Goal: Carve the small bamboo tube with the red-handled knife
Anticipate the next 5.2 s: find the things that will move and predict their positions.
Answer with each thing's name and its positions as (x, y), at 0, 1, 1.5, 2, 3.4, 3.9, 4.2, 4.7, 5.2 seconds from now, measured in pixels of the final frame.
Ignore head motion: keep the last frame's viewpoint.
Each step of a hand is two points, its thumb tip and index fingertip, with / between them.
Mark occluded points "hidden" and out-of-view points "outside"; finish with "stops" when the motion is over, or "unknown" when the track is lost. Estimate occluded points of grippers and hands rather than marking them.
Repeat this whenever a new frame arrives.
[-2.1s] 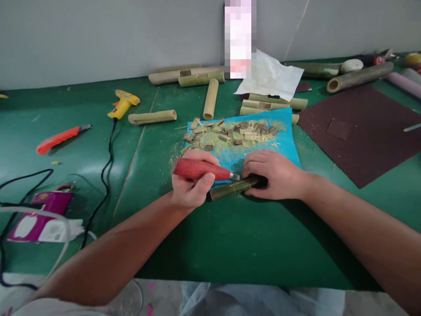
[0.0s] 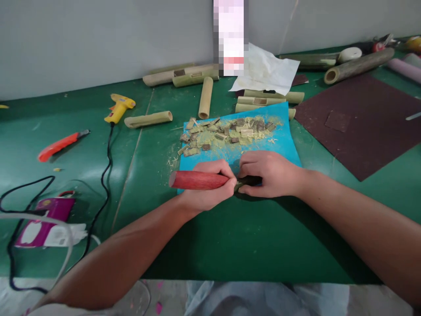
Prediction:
red-handled carving knife: (204, 181) (205, 185) (207, 185) (207, 185) (203, 188) (207, 189) (206, 189) (206, 188) (193, 184)
left hand: (233, 179)/(231, 187) (238, 181)/(240, 185) (239, 183)/(241, 185) (236, 181)/(241, 185) (239, 186)/(239, 182) (241, 187)/(240, 185) (238, 184)/(240, 183) (239, 183)/(240, 185) (230, 179)/(226, 188)

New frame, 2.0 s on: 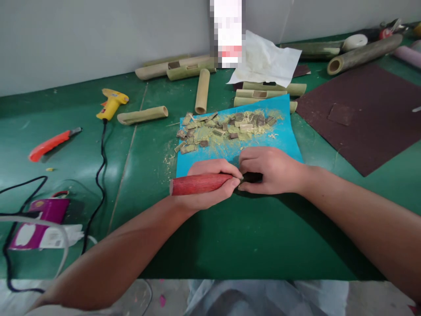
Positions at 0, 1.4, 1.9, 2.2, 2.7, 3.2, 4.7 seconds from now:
red-handled carving knife: (205, 183) (201, 186) (205, 188) (204, 187) (203, 187) (190, 182) (190, 183)
left hand: (235, 178)/(240, 182) (238, 184)/(239, 180) (240, 185)/(239, 182) (237, 181)/(239, 181) (238, 180)/(240, 183) (228, 176)/(225, 186) (226, 177)/(225, 186)

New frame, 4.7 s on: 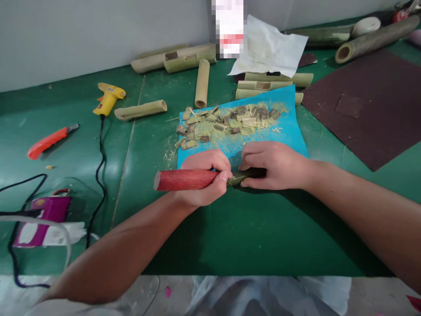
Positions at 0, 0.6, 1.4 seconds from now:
red-handled carving knife: (191, 180) (183, 176) (185, 177)

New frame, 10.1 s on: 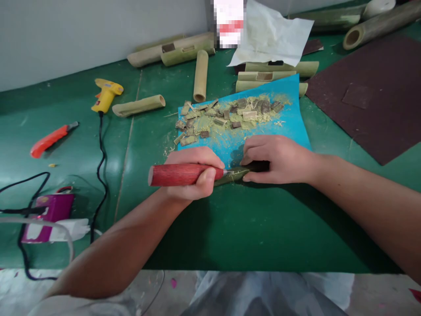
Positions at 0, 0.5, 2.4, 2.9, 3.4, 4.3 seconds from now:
red-handled carving knife: (187, 175) (188, 175) (190, 174) (189, 174) (195, 176) (205, 179)

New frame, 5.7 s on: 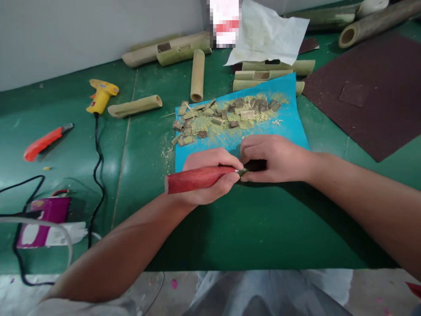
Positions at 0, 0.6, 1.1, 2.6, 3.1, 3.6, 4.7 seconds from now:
red-handled carving knife: (202, 178) (202, 179) (203, 186) (181, 183) (185, 178) (178, 179) (179, 175)
left hand: (242, 173)/(242, 175) (238, 171)/(242, 175) (240, 172)/(239, 182) (222, 169)/(227, 178) (225, 167)/(229, 176) (218, 168)/(223, 177) (219, 165)/(224, 174)

